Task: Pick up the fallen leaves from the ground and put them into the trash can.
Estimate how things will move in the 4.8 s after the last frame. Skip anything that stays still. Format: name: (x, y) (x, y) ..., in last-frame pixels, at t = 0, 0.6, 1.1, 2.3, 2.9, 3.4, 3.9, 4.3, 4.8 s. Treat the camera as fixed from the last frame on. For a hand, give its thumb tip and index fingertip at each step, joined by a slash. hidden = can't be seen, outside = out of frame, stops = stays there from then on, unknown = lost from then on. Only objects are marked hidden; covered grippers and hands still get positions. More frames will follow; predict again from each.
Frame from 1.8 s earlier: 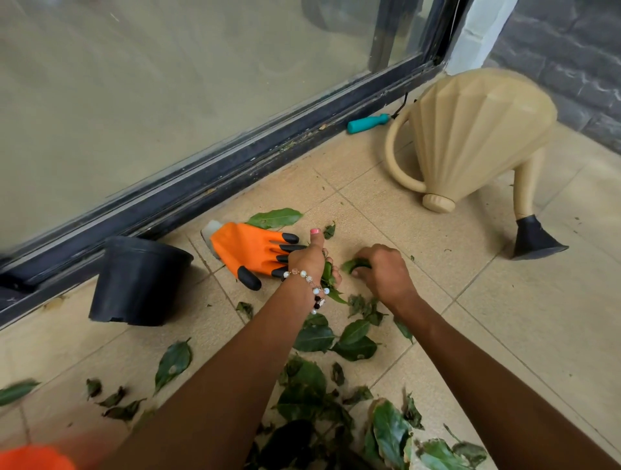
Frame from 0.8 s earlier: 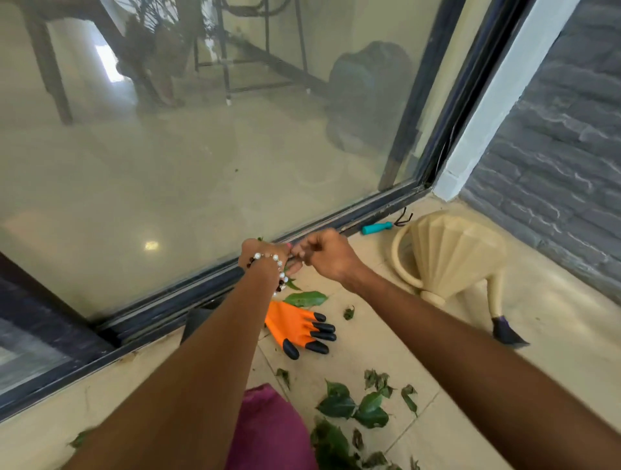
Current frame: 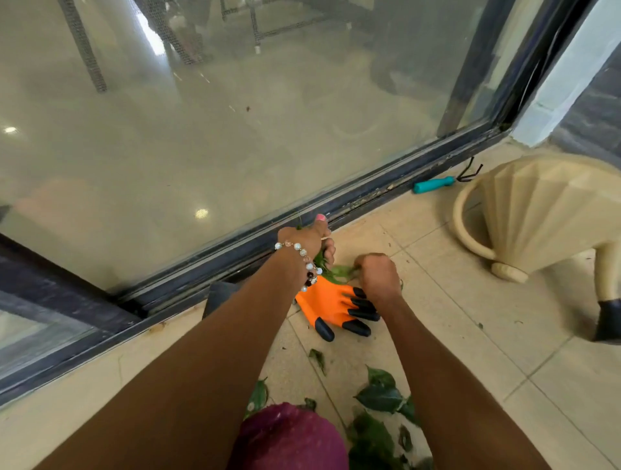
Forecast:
bunch of green leaves: (319, 258) (339, 258) (398, 277) (395, 326) (398, 341) (392, 331) (382, 326) (365, 320) (359, 316)
left hand: (323, 218)/(329, 238) (348, 248)/(343, 257) (405, 250)/(415, 257) (402, 297)/(405, 315) (423, 334)/(419, 335) (409, 312)/(402, 324) (398, 314)/(397, 321) (381, 306)/(383, 310) (376, 304)/(376, 307)
right hand: (365, 267)/(359, 262) (398, 298)/(386, 280) (413, 250)/(414, 242) (422, 382)/(420, 339) (451, 351)/(450, 340) (443, 355)/(433, 337) (409, 395)/(414, 388) (382, 414)/(376, 408) (409, 335)/(406, 309)

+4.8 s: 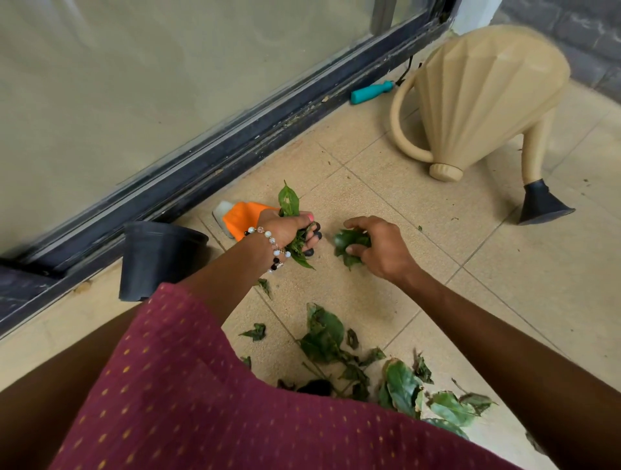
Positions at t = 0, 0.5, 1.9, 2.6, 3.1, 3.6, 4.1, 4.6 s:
bunch of green leaves: (296, 235) (305, 237) (606, 134) hidden hidden hidden hidden hidden
right hand: (351, 247)/(346, 222) (372, 293)/(359, 282) unknown

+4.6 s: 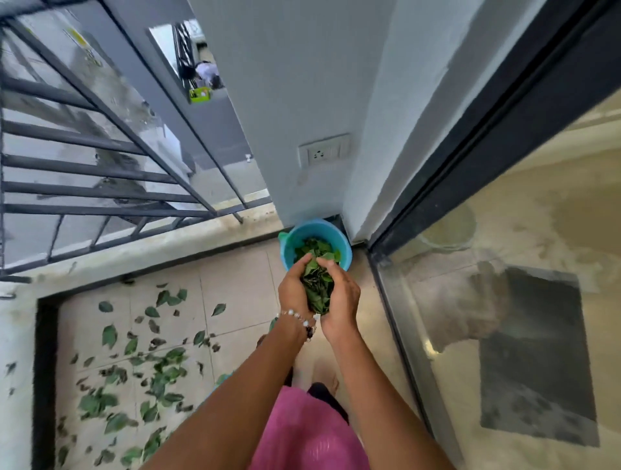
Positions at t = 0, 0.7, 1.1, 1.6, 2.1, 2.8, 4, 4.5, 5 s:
bunch of green leaves: (316, 281) (318, 258) (318, 258) (318, 258) hidden hidden hidden hidden hidden
left hand: (317, 259)/(320, 262) (294, 241)/(303, 250) (310, 249)/(314, 256) (436, 390)/(430, 382) outside unknown
right hand: (322, 265)/(316, 261) (339, 253)/(332, 261) (339, 264)/(332, 268) outside outside unknown

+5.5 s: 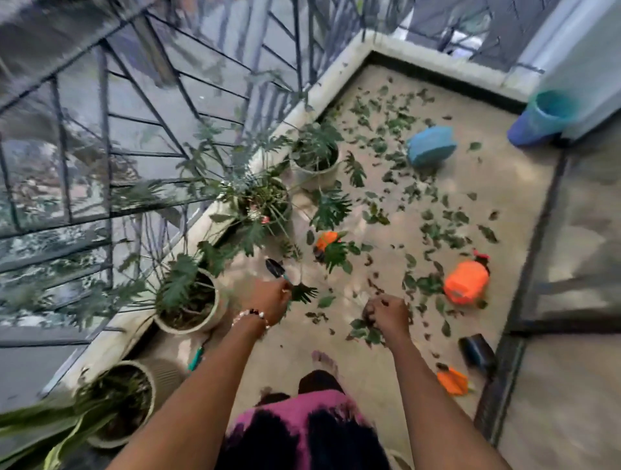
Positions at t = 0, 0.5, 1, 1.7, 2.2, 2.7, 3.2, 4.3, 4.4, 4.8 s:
left hand: (288, 290)/(290, 287) (322, 317)/(324, 316) (303, 312)/(303, 310) (289, 298)/(287, 287) (308, 298)/(306, 295) (319, 298)/(319, 291) (318, 322)/(314, 309) (320, 304)/(325, 308) (320, 304)/(320, 309) (308, 303)/(307, 310)
right hand: (371, 303)/(367, 311) (355, 316)/(351, 321) (334, 303)/(333, 306) (335, 286)/(333, 286) (325, 299)/(326, 300) (331, 302)/(329, 302) (323, 313)/(324, 312) (329, 313)/(324, 303) (333, 312)/(333, 308) (326, 326)/(326, 322)

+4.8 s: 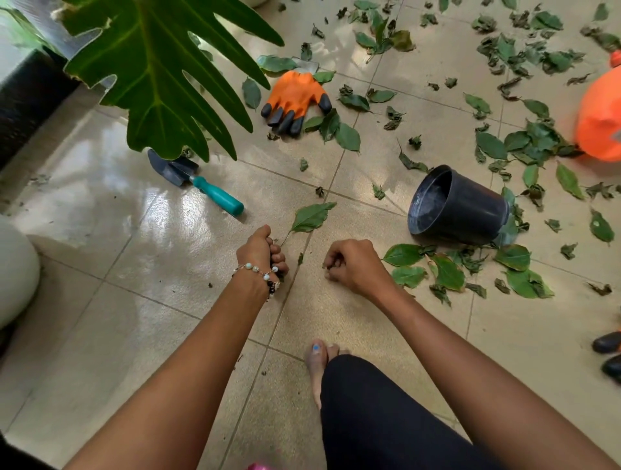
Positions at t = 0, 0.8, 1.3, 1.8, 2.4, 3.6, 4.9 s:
bunch of green and dried leaves: (276, 266) (285, 265) (265, 244) (289, 230) (278, 218) (318, 242) (359, 279)
broad green leaf: (311, 217) (311, 217) (304, 228) hidden hidden hidden hidden
left hand: (271, 229)/(268, 244) (279, 217)/(303, 244) (259, 211)/(263, 223) (275, 192)/(299, 213) (279, 195)/(286, 189) (316, 201)/(326, 221) (352, 230)/(374, 256)
right hand: (328, 275)/(327, 267) (302, 234)/(299, 227) (307, 239)/(298, 224) (290, 206)/(281, 204) (308, 180)/(299, 164) (379, 216)/(370, 216) (405, 293)/(394, 285)

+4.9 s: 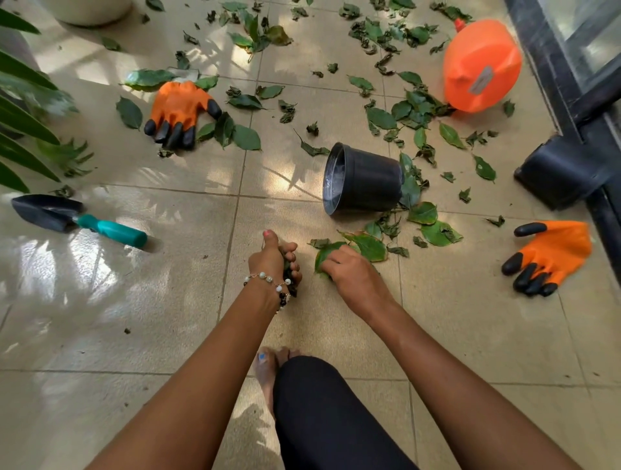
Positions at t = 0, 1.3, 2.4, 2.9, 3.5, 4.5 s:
bunch of green and dried leaves: (288, 274) (309, 273) (299, 268) (318, 274) (317, 275) (332, 272)
left hand: (268, 228)/(296, 247) (292, 227)/(319, 251) (279, 230)/(295, 253) (305, 226)/(329, 248) (315, 231)/(324, 255) (332, 231)/(334, 253)
right hand: (337, 274)/(325, 271) (318, 244)/(315, 234) (340, 249)/(335, 242) (329, 265)/(310, 262) (371, 275)/(357, 269) (362, 264)/(365, 247)

